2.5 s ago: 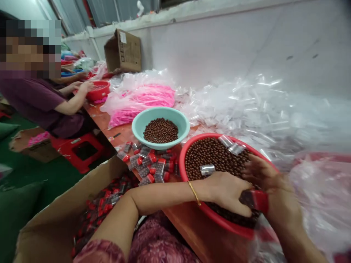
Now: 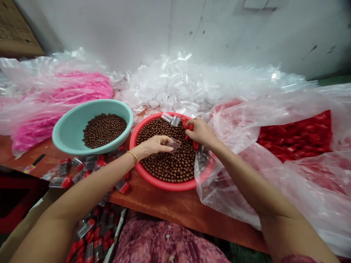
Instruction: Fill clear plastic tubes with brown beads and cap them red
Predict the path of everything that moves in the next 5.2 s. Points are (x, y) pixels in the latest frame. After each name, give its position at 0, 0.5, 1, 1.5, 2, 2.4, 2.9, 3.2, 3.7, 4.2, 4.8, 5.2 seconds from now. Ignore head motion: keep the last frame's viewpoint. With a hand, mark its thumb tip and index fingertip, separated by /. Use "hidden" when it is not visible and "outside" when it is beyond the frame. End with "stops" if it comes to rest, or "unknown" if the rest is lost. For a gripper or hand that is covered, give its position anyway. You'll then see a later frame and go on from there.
clear plastic tube: (174, 145) (175, 146) (175, 147) (175, 149) (176, 148) (172, 147) (170, 147) (174, 157) (177, 164) hidden hidden hidden
clear plastic tube: (167, 118) (167, 118) (167, 118) (167, 118) (167, 118) (167, 118) (167, 118) (167, 118) (167, 118) (167, 118) (169, 119) (166, 132)
red cap: hidden hidden (199, 137) (194, 147) (191, 145) (177, 141) (175, 142) (180, 155) (183, 162) hidden hidden hidden
red cap: hidden hidden hidden hidden hidden hidden hidden hidden (168, 150) (167, 149) (172, 148) (184, 136)
left hand: (175, 151)/(175, 148) (177, 151)/(177, 145) (180, 151)/(177, 146) (180, 154)/(179, 151) (180, 153)/(178, 150) (177, 153)/(176, 151) (176, 153)/(172, 150) (175, 163)/(172, 162) (177, 169)/(176, 164) (101, 178)/(94, 183) (165, 116)/(168, 113) (163, 133)/(163, 131)
right hand: (187, 131)/(185, 129) (183, 131)/(182, 126) (193, 135)/(190, 133) (180, 152)/(184, 149) (187, 140)/(185, 141) (179, 143)/(171, 136) (176, 144)/(169, 137) (190, 127)/(175, 133) (185, 129)/(168, 125) (171, 152)/(172, 152) (179, 150)/(174, 147) (186, 141)/(183, 138)

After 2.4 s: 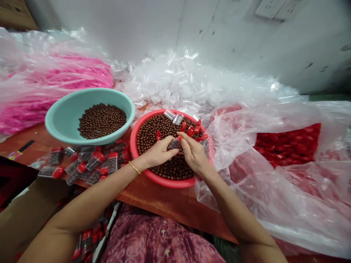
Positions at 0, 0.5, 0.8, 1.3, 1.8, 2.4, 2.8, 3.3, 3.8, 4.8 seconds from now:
clear plastic tube: (174, 145) (172, 145) (175, 154) (178, 161) hidden hidden hidden hidden hidden hidden
clear plastic tube: (169, 115) (169, 115) (169, 115) (169, 115) (169, 115) (171, 116) (168, 129) (172, 146) (175, 141) (164, 149)
red cap: (180, 139) (178, 140) (181, 153) (184, 160) hidden hidden hidden hidden hidden hidden
red cap: hidden hidden hidden (169, 147) (167, 146) (173, 145) (187, 134) (190, 134) (193, 134) (170, 145)
left hand: (179, 151)/(177, 148) (178, 151)/(174, 148) (175, 161)/(172, 159) (177, 166)/(176, 162) (97, 171)/(90, 175) (168, 113)/(171, 110) (166, 130)/(165, 128) (168, 152)/(169, 154) (182, 151)/(180, 143) (174, 155)/(169, 151)
right hand: (182, 141)/(174, 134) (179, 142)/(171, 134) (196, 126)/(178, 130) (191, 128)/(172, 122) (171, 150)/(172, 149) (179, 148)/(174, 145) (187, 140)/(184, 137) (188, 139)/(187, 136) (191, 138)/(190, 135) (176, 154)/(167, 139)

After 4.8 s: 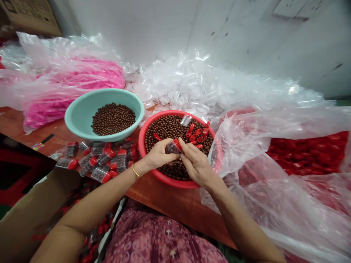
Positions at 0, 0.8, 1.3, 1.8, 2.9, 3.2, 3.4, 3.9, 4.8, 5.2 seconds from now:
clear plastic tube: (172, 148) (180, 163) hidden hidden hidden hidden hidden hidden hidden hidden
clear plastic tube: (186, 121) (186, 121) (186, 121) (186, 120) (181, 153) (182, 142) (182, 141) (179, 151) (175, 147) (173, 149)
red cap: (178, 145) (186, 162) hidden hidden hidden hidden hidden hidden hidden hidden
red cap: (157, 137) (157, 137) (160, 143) (199, 135) (203, 135) (203, 134) (202, 134) (204, 131) (181, 145) (179, 147)
left hand: (181, 155)/(176, 151) (179, 169)/(178, 166) (114, 162)/(105, 167) (185, 119)/(177, 122) (174, 155)/(181, 154) (183, 150)/(184, 143) (186, 150)/(187, 142) (183, 159)/(182, 151) (181, 153)/(179, 151) (183, 155)/(177, 153)
right hand: (184, 153)/(175, 138) (191, 131)/(166, 128) (165, 144)/(164, 145) (196, 137)/(195, 141) (200, 135)/(199, 140) (198, 136)/(196, 140) (198, 136)/(197, 143) (196, 136)/(190, 135) (186, 152)/(182, 143) (183, 156)/(182, 142)

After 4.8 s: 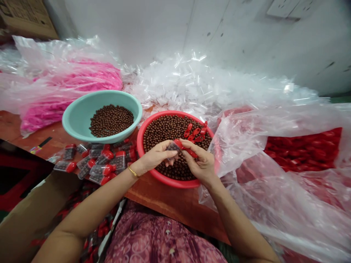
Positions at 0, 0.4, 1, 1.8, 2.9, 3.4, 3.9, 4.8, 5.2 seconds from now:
clear plastic tube: (173, 148) (170, 149) (172, 149) (177, 160) hidden hidden hidden hidden hidden
red cap: (179, 145) (176, 147) (175, 145) (183, 159) hidden hidden hidden hidden hidden
bunch of clear plastic tubes: hidden hidden hidden hidden hidden hidden (189, 112) (172, 122) (168, 132)
left hand: (179, 153)/(177, 151) (180, 155)/(175, 154) (177, 157)/(174, 156) (178, 168)/(177, 164) (113, 167)/(112, 162) (160, 110)/(156, 108) (188, 110)/(181, 109) (172, 122)/(173, 116) (169, 128)/(168, 125)
right hand: (184, 152)/(180, 143) (181, 156)/(180, 142) (181, 151)/(175, 140) (200, 145)/(191, 132) (180, 149)/(182, 149) (213, 118)/(209, 113) (192, 124)/(195, 107) (178, 127)/(173, 103) (174, 123)/(171, 115)

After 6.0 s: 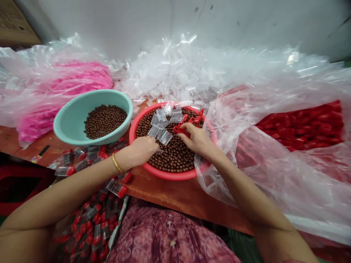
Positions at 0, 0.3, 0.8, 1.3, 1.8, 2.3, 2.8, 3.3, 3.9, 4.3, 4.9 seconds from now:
clear plastic tube: (158, 150) (163, 146) (173, 138) (166, 140) (167, 142) (166, 149) (172, 158) (145, 156) hidden hidden hidden
red cap: (180, 129) (189, 126) (192, 125) (188, 128) (171, 137) (171, 146) (177, 157) (152, 154) hidden hidden hidden
clear plastic tube: (166, 137) (166, 137) (166, 137) (166, 137) (166, 137) (166, 137) (166, 137) (166, 137) (166, 137) (167, 134) (183, 139)
red cap: hidden hidden hidden hidden hidden hidden hidden hidden (183, 128) (184, 127) (192, 122)
left hand: (156, 149)/(153, 153) (168, 150)/(169, 154) (176, 144)/(177, 140) (173, 149)/(173, 142) (173, 148)/(170, 149) (174, 157)/(171, 153) (173, 164)/(171, 159) (149, 159)/(146, 159) (137, 153)/(133, 150) (166, 137)/(163, 136) (182, 144)/(186, 142)
right hand: (177, 134)/(177, 133) (189, 125)/(189, 126) (187, 129)/(193, 127) (187, 128)/(184, 127) (178, 146)/(168, 131) (178, 155)/(167, 141) (177, 126)/(162, 121) (179, 129)/(178, 130) (187, 132)/(188, 131) (188, 130)/(188, 130) (194, 126)/(193, 125)

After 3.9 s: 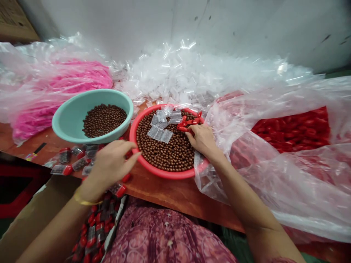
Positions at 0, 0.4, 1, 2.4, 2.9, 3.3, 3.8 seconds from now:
clear plastic tube: (166, 136) (167, 134) (183, 139) (176, 138) (176, 138) (173, 134) (171, 137)
red cap: (183, 129) (184, 128) (191, 123) (183, 131) (187, 124) (180, 128) (177, 130)
left hand: (138, 151)/(134, 149) (166, 137)/(163, 136) (182, 145)/(185, 142) (172, 144)/(176, 143) (176, 145)/(178, 142) (174, 139)/(177, 138) (175, 140)/(178, 138)
right hand: (186, 132)/(187, 132) (187, 131)/(187, 131) (194, 128)/(192, 126) (180, 138)/(183, 139) (184, 128)/(185, 125) (177, 130)/(179, 126) (183, 137)/(183, 135)

